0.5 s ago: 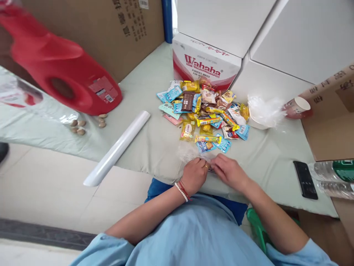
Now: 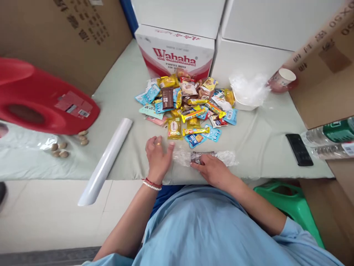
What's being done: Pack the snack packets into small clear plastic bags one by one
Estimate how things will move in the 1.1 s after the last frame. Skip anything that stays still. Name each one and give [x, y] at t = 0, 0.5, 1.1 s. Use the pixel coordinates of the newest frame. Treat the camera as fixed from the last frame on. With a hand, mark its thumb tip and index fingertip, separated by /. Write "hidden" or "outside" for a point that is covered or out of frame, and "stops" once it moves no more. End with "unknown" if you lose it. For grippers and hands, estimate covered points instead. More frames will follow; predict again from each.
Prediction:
clear plastic film sheet: [206, 157] [219, 154] [212, 152]
left hand: [172, 145]/[165, 139] [201, 157]/[204, 157] [205, 166]/[209, 157]
right hand: [200, 169]/[191, 165] [203, 176]/[195, 169] [222, 156]/[221, 157]

